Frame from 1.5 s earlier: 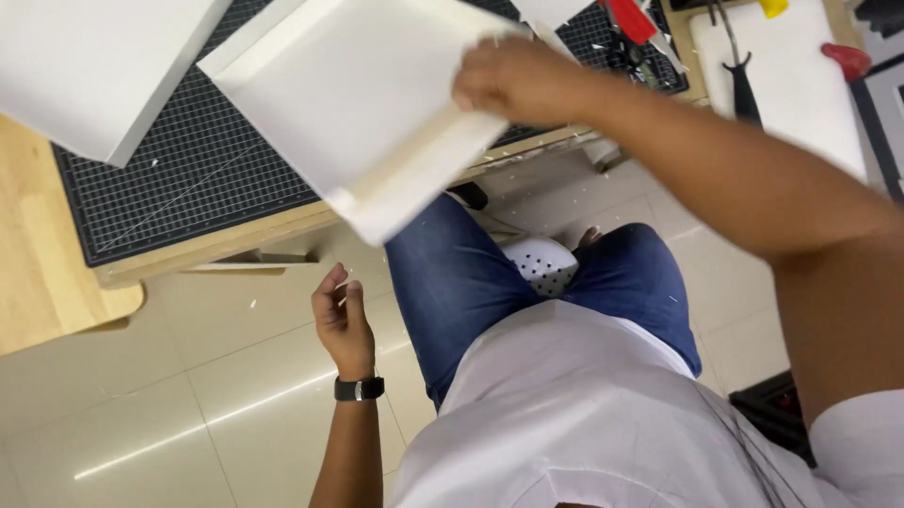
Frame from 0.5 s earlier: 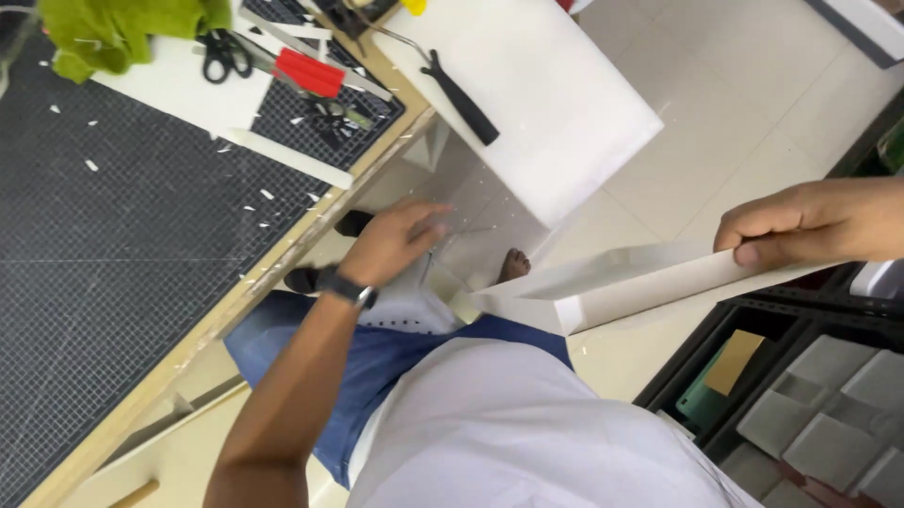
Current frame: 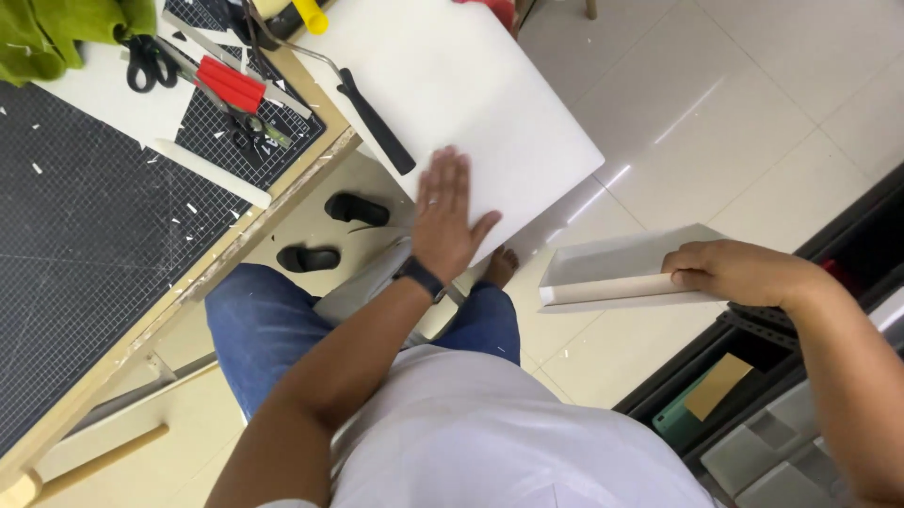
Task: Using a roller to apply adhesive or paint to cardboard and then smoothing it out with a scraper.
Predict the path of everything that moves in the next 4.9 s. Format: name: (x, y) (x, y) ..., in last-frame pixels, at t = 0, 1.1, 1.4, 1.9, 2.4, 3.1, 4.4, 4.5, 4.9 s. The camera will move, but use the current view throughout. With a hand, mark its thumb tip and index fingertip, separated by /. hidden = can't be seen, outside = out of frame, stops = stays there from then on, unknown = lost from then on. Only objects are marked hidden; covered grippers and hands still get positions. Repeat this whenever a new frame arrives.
white cardboard box tray: (629, 271) (517, 236) (515, 230) (524, 218) (523, 208) (520, 205) (532, 199) (534, 200) (524, 203)
yellow-handled paint roller: (309, 14) hidden hidden hidden outside outside outside outside outside
left hand: (500, 211)/(464, 155) (407, 252)/(423, 247) (498, 303)/(511, 294) (523, 234)/(527, 218) (528, 191)/(488, 217) (547, 179)/(520, 225) (548, 183)/(509, 199) (548, 184)/(510, 206) (541, 187)/(511, 228)
right hand: (677, 277)/(676, 295) (558, 196)/(557, 205) (553, 193)/(554, 192) (444, 105)/(449, 91) (283, 15)/outside outside outside outside outside

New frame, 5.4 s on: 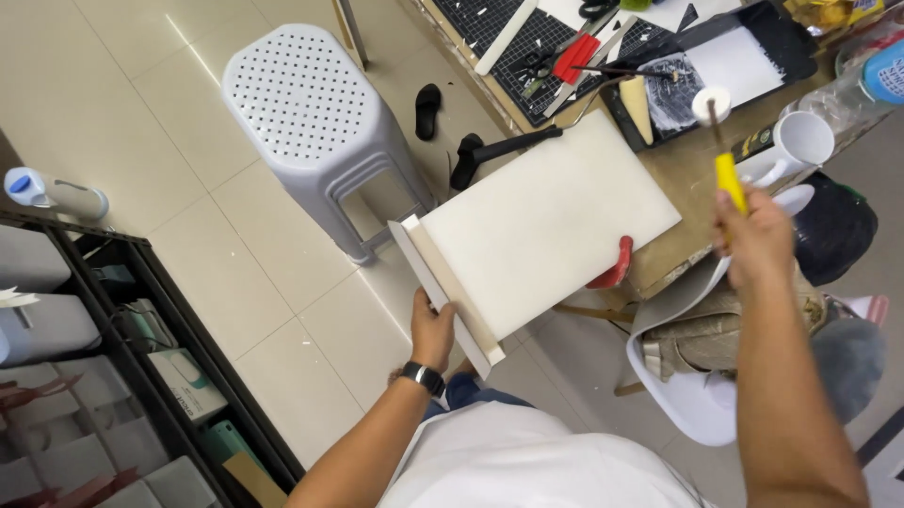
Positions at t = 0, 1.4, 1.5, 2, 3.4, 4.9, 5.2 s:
white cardboard box tray: (445, 296) (438, 296) (437, 298) (437, 298) (432, 288) (435, 288) (427, 288)
yellow-handled paint roller: (725, 162) (490, 365) (480, 365) (472, 363) (497, 395) (469, 354) (420, 272)
left hand: (450, 305)/(442, 296) (441, 295)/(428, 286) (441, 295)/(429, 287) (439, 294)/(426, 285) (439, 286)/(435, 283) (432, 285)/(440, 285) (430, 286)/(438, 288)
right hand: (719, 194)/(723, 186) (490, 404)/(497, 369) (481, 403)/(488, 368) (475, 397)/(477, 364) (507, 429)/(499, 405) (480, 386)/(473, 357) (429, 297)/(425, 271)

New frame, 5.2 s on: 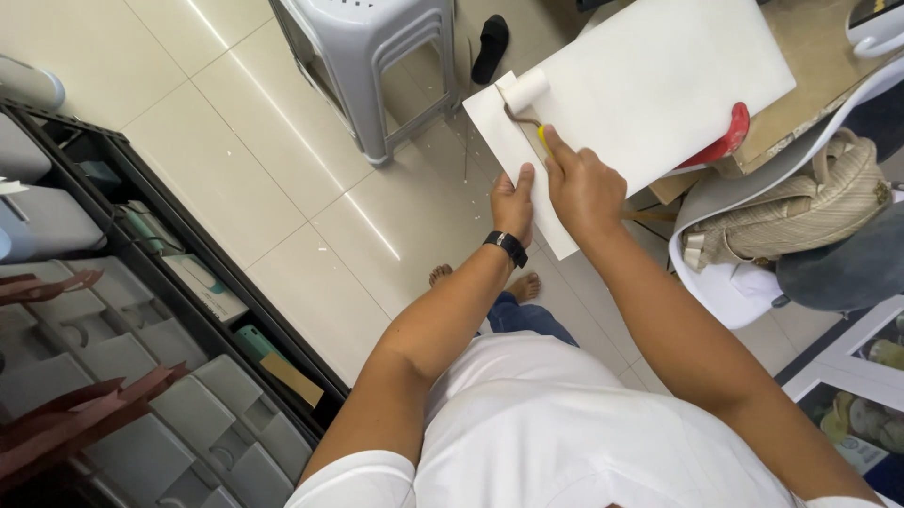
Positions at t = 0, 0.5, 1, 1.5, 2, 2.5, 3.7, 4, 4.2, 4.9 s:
white cardboard box tray: (520, 162) (527, 164) (528, 165) (525, 164) (523, 165) (523, 165) (527, 161) (527, 160) (530, 157) (552, 153)
yellow-handled paint roller: (541, 131) (536, 106) (543, 96) (550, 146) (536, 127) (557, 162) (617, 252) (647, 267) (651, 265) outside
left hand: (526, 158)/(531, 162) (529, 157)/(534, 166) (528, 157)/(534, 166) (529, 158)/(535, 163) (529, 158)/(534, 160) (524, 160)/(531, 161) (520, 159)/(524, 159) (521, 157)/(521, 154) (523, 156)/(521, 153) (563, 160)/(548, 143)
right hand: (551, 161)/(548, 129) (546, 136)/(543, 106) (552, 132)/(547, 99) (560, 180)/(556, 147) (546, 156)/(543, 125) (568, 195)/(564, 163) (626, 284)/(623, 256) (654, 302)/(653, 277) (659, 297)/(658, 271) outside

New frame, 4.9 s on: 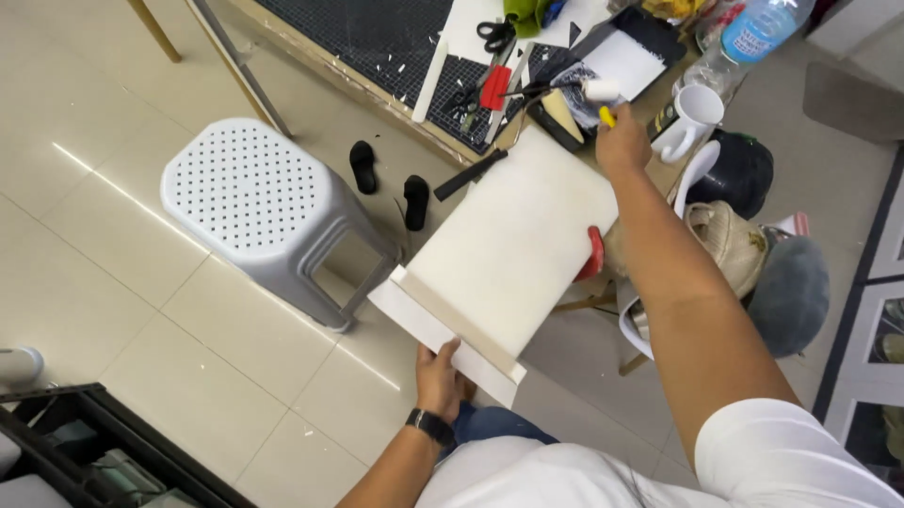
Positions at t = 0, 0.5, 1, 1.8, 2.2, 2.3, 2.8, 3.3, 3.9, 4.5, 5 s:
white cardboard box tray: (448, 333) (457, 325) (419, 290) (412, 282) (459, 321) stops
red plastic scraper: (496, 87) (496, 87) (496, 87) (500, 90) (502, 310) (466, 355) (444, 359) (451, 356) (513, 380) (486, 341) (508, 362)
left hand: (456, 339)/(444, 323) (482, 352)/(473, 344) (437, 354)/(458, 339) (440, 317)/(454, 322) (462, 329)/(477, 316) (463, 330)/(474, 315) (477, 328)/(473, 316) (475, 314)/(487, 300) (428, 332)/(464, 328) (434, 314)/(471, 306) (434, 318)/(470, 303)
right hand: (607, 123)/(611, 115) (523, 168)/(519, 155) (430, 114)/(433, 111) (493, 83)/(496, 90) (467, 306)/(517, 293) (441, 375)/(466, 342) (454, 338)/(445, 348) (480, 333)/(441, 342) (503, 374)/(526, 383) (474, 367)/(496, 345) (496, 385)/(521, 365)

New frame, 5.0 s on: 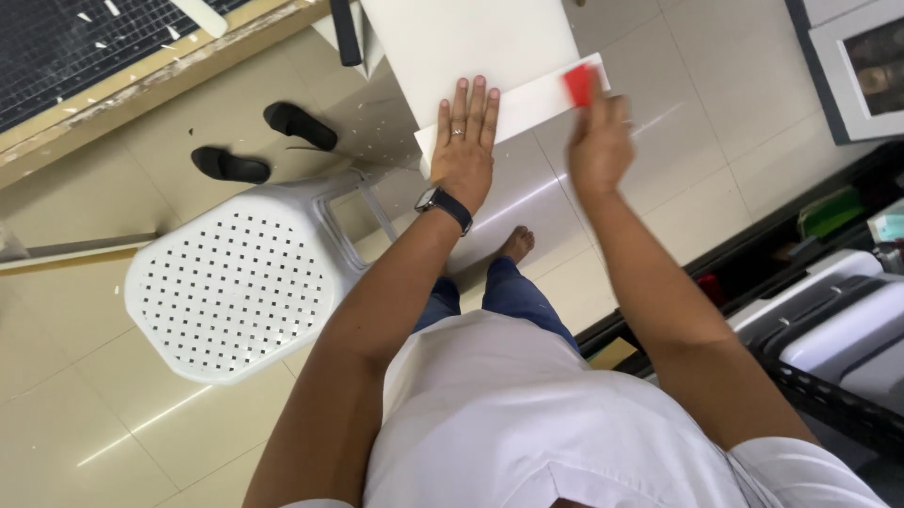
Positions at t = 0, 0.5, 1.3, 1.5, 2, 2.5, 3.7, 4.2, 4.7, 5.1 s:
red plastic scraper: (579, 85) (551, 98) (524, 114) (456, 141) (437, 155) (439, 154) (438, 158) (422, 142) (448, 161) (512, 113)
left hand: (484, 147)/(496, 93) (489, 155)/(459, 75) (473, 157)/(414, 121) (465, 159)/(411, 122) (463, 162)/(411, 123) (464, 163)/(411, 125) (470, 162)/(428, 124) (467, 157)/(428, 122) (473, 165)/(436, 128) (469, 166)/(436, 131)
right hand: (592, 112)/(598, 68) (560, 122)/(568, 83) (528, 136)/(540, 101) (471, 159)/(469, 122) (457, 169)/(451, 135) (456, 168)/(452, 133) (455, 151)/(444, 145) (440, 126)/(430, 129) (462, 154)/(457, 151) (526, 124)/(522, 101)

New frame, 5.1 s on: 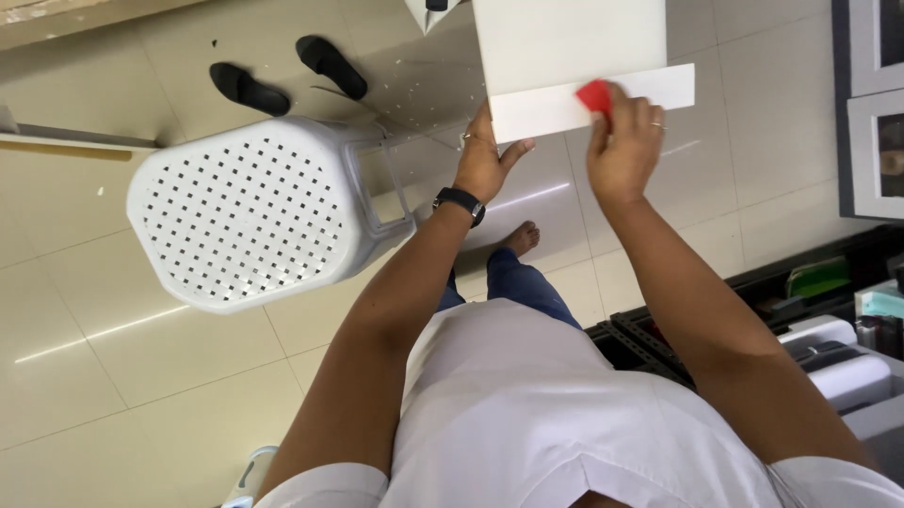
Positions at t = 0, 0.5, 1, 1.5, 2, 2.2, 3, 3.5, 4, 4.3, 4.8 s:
white cardboard box tray: (592, 103) (592, 104) (593, 100) (591, 101) (587, 100) (589, 105) (570, 105) (567, 106) (566, 106) (566, 105) (574, 108)
red plastic scraper: (595, 97) (500, 129) (502, 131) (572, 109) (675, 82) (521, 128) (501, 129) (564, 107) (676, 83) (613, 99) (672, 91)
left hand: (530, 143)/(506, 98) (527, 141)/(515, 101) (521, 139)/(511, 95) (529, 140)/(505, 94) (527, 144)/(497, 110) (519, 145)/(497, 113) (505, 145)/(483, 116) (500, 148)/(474, 113) (499, 148)/(475, 114) (501, 146)/(476, 109) (606, 134)/(618, 107)
right hand: (602, 114)/(608, 88) (508, 134)/(502, 123) (518, 129)/(508, 124) (581, 123)/(579, 97) (656, 110)/(663, 91) (524, 144)/(528, 123) (518, 143)/(510, 124) (569, 111)/(566, 116) (685, 113)/(695, 76) (636, 120)/(613, 88) (687, 91)/(669, 85)

